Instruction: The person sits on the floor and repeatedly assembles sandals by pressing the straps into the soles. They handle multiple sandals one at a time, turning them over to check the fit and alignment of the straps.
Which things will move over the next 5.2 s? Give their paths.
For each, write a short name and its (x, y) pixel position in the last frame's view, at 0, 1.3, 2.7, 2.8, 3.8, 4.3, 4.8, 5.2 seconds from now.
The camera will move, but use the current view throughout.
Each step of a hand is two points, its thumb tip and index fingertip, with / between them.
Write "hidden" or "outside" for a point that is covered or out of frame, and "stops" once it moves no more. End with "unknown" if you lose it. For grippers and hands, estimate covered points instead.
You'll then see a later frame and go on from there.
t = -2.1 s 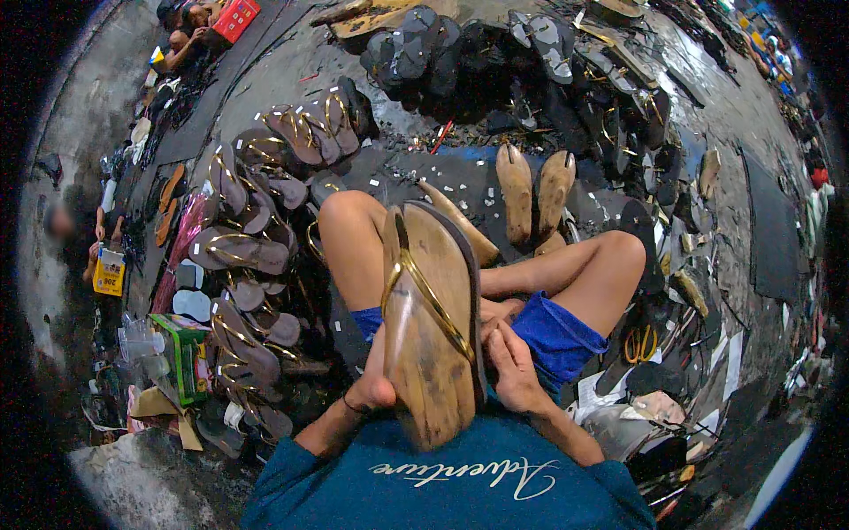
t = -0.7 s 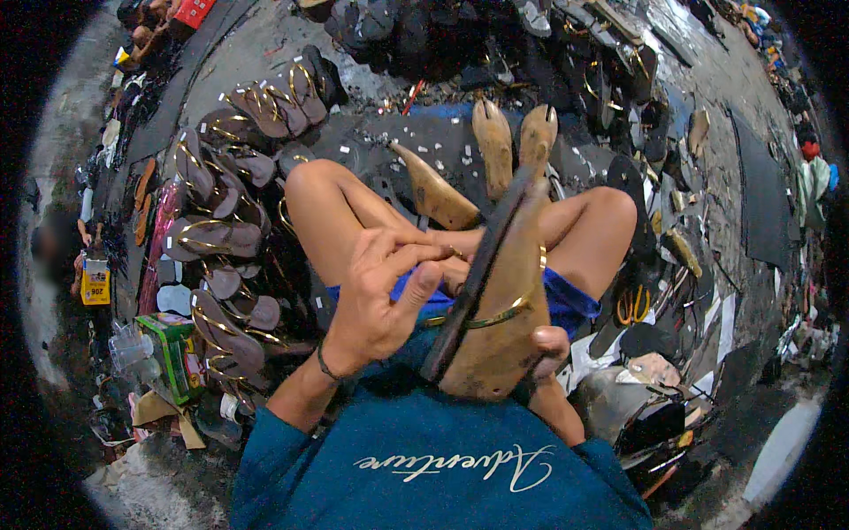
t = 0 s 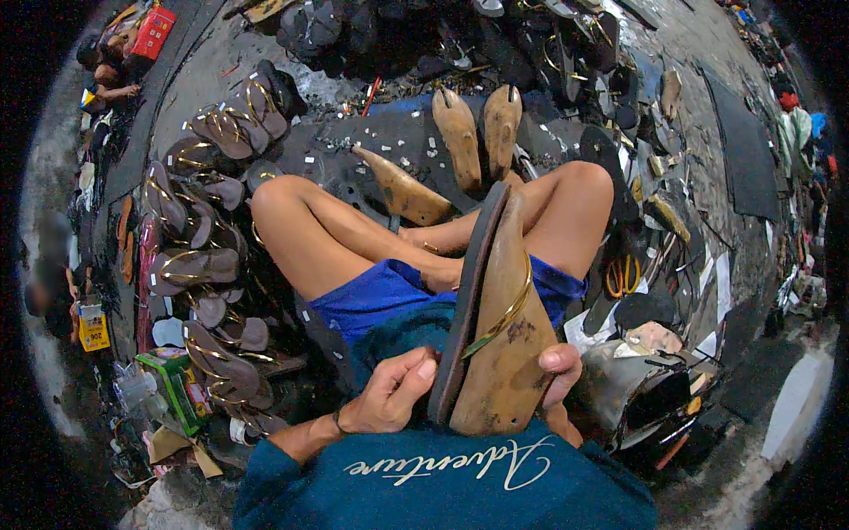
brown sandal with gold straps: (467, 305) (446, 253) (213, 158) stops
brown sandal with gold straps: hidden hidden (377, 36) (380, 40) (407, 365) (358, 290) (355, 262) (344, 250)
wooden shoe last: (504, 325) hidden (420, 147) stops
wooden shoe last: (403, 189) (403, 189) (403, 189) (403, 189) (403, 189) (391, 173) (414, 190) (390, 278)
left hand: (428, 362)/(433, 383) (408, 310)/(404, 276) (385, 69)/(372, 66) (400, 101)/(386, 94) (398, 373)/(394, 337) (341, 285)/(337, 266) (355, 255)/(361, 234) (317, 260)/(362, 232)
right hand: (555, 361)/(489, 318) (419, 309)/(450, 248) (472, 140)/(479, 127) (474, 121)/(473, 111) (467, 360)/(424, 333) (386, 214)/(383, 184) (437, 199)/(432, 183) (415, 323)/(425, 275)

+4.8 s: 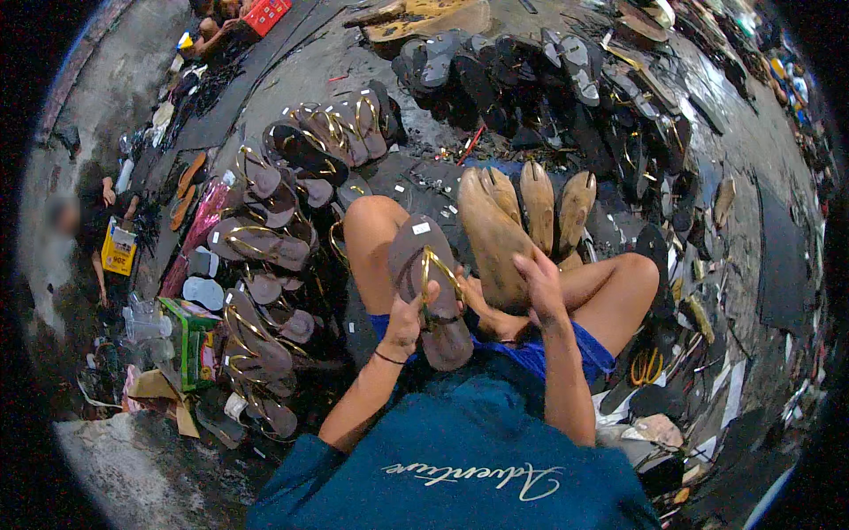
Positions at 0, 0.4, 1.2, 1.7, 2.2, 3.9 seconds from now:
brown sandal with gold straps: (431, 291) (422, 278) (405, 299) (464, 243) (480, 278) (517, 358)
wooden shoe last: (496, 245) (463, 313) (422, 285) (470, 239) (469, 304) (549, 381)
left hand: (436, 285)/(441, 269) (396, 279)/(442, 268) (385, 287)/(427, 274) (475, 266)/(465, 238) (440, 327)/(457, 267) (480, 392)/(474, 413)
right hand: (517, 259)/(513, 244) (475, 358)/(494, 320) (431, 319)/(451, 283) (468, 313)/(505, 255) (494, 350)/(488, 325) (580, 420)/(538, 364)

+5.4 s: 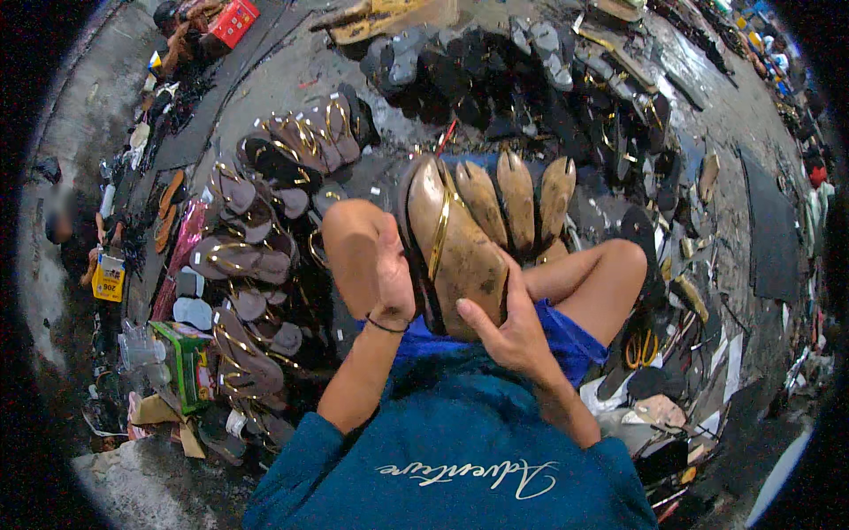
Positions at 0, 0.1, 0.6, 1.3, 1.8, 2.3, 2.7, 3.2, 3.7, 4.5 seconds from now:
brown sandal with gold straps: (418, 258) (407, 240) (435, 280) (276, 305) stops
brown sandal with gold straps: (638, 235) (638, 235) (638, 235) (645, 229) (539, 209) (526, 241) (483, 244) (456, 348) (443, 295) (416, 267)
wooden shoe last: (480, 201) (480, 201) (480, 201) (480, 201) (480, 201) (480, 201) (480, 201) (480, 201) (480, 201) (498, 228)
left hand: (374, 220)/(427, 198) (353, 195)/(394, 179) (402, 237)/(450, 234) (274, 265)/(252, 245) (510, 210)/(505, 206) (437, 197)/(435, 191) (483, 277)/(471, 219) (445, 369)/(464, 338) (433, 313)/(424, 282) (414, 253)/(434, 240)
right hand: (466, 308)/(495, 249) (470, 302)/(486, 253) (467, 224)/(462, 200) (656, 235)/(661, 228) (512, 262)/(533, 243) (511, 269)/(536, 261) (497, 305)/(520, 291) (500, 381)/(480, 344) (494, 280)/(489, 239) (523, 244)/(516, 233)

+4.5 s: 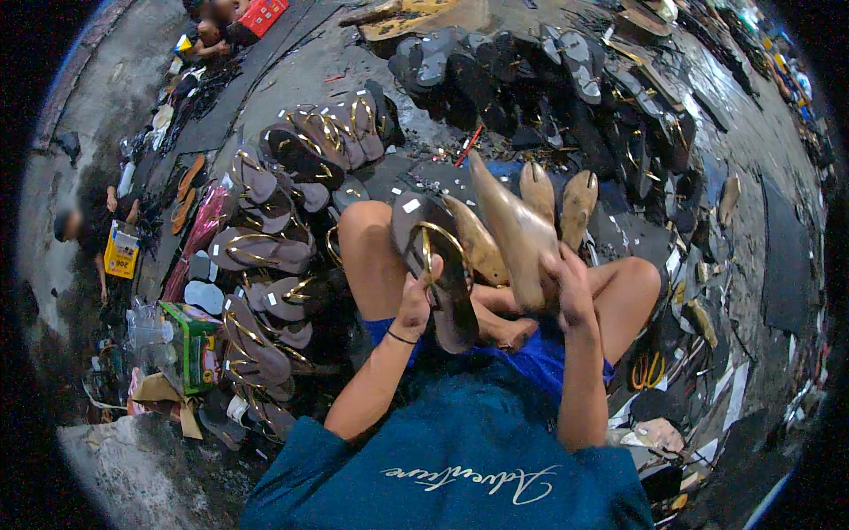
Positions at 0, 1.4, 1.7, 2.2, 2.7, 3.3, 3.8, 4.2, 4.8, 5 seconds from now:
brown sandal with gold straps: (435, 272) (453, 278) (440, 269) (484, 337) (414, 239) (529, 361) (533, 366) (544, 305) (489, 267) (434, 244)
wooden shoe last: (520, 238) (444, 280) (437, 283) (440, 360) (455, 272) (549, 391) (555, 400) (554, 352) (523, 322) (476, 250)
left hand: (433, 257)/(455, 245) (404, 294)/(454, 264) (408, 297)/(443, 270) (372, 437)/(431, 344) (469, 334)/(425, 252) (499, 374)/(484, 385) (477, 415)/(466, 438) (474, 366)/(480, 324) (443, 347)/(449, 286) (423, 220)/(407, 208)
right hand: (544, 257)/(537, 245) (472, 371)/(508, 276) (462, 366)/(495, 306) (501, 405)/(472, 401) (477, 376)/(511, 308) (582, 416)/(541, 350) (580, 449)/(545, 387) (536, 382)/(534, 317) (498, 351)/(524, 294) (481, 310)/(503, 261)

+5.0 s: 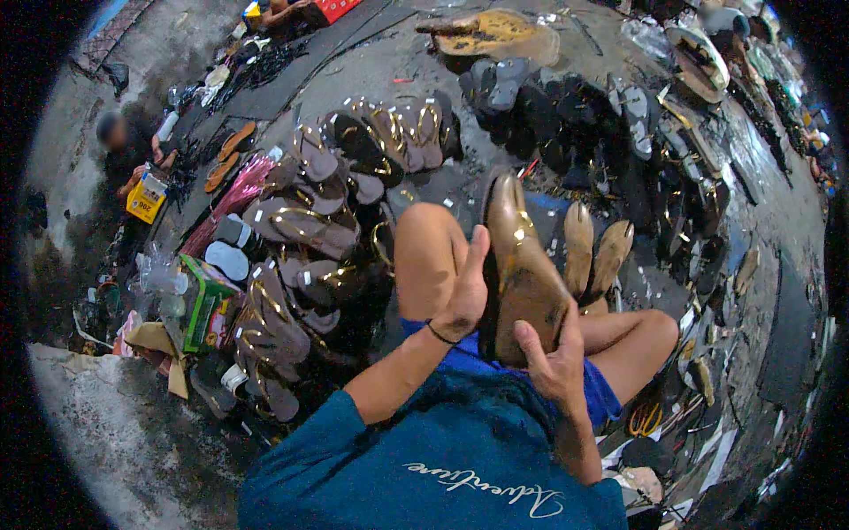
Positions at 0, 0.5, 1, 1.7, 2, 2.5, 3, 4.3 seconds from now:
brown sandal with gold straps: (492, 258) (346, 170) (356, 171) stops
brown sandal with gold straps: (541, 122) (541, 122) (536, 139) (526, 306) (536, 370) (514, 391) (504, 335) (518, 261)
wooden shoe last: (528, 272) (545, 227) (551, 231) stops
wooden shoe last: (521, 265) (521, 265) (521, 265) (521, 265) (521, 265) (521, 265) (526, 241) (517, 266)
left hand: (486, 234)/(466, 221) (350, 156)/(346, 153) (504, 164)/(488, 147) (508, 317)/(513, 296) (497, 381)/(512, 355) (483, 405)/(492, 383) (498, 346)/(509, 319) (524, 283)/(505, 257)
right hand: (524, 327)/(549, 286) (547, 220)/(561, 202) (550, 180)/(555, 170) (527, 319)/(537, 309) (525, 391)/(549, 357) (511, 411)/(517, 388) (520, 280)/(540, 250) (500, 340)/(555, 289)

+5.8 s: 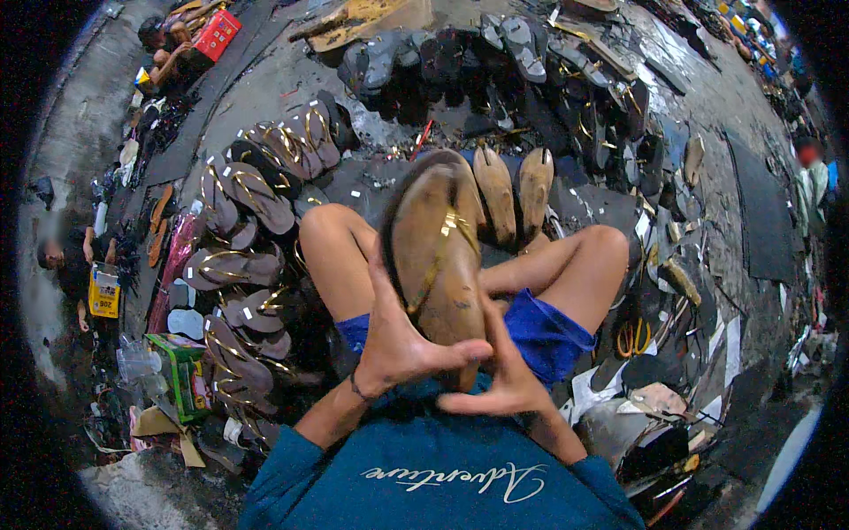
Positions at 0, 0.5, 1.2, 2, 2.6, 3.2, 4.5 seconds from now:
brown sandal with gold straps: (405, 245) (489, 347) (505, 272) (400, 229) (397, 237) (331, 209) (248, 225)
wooden shoe last: (442, 265) (524, 366) (528, 322) (450, 236) (438, 219) stops
left hand: (491, 353)/(405, 236) (462, 376)/(456, 390) (440, 348)/(442, 304) (359, 242)/(423, 219) (342, 208)/(394, 187) (318, 231)/(310, 218) (377, 102)/(347, 104)
right hand: (458, 394)/(463, 299) (552, 405)/(513, 348) (493, 348)/(504, 289) (441, 312)/(484, 239) (467, 230)/(478, 206) (440, 187)/(446, 162) (418, 96)/(399, 73)

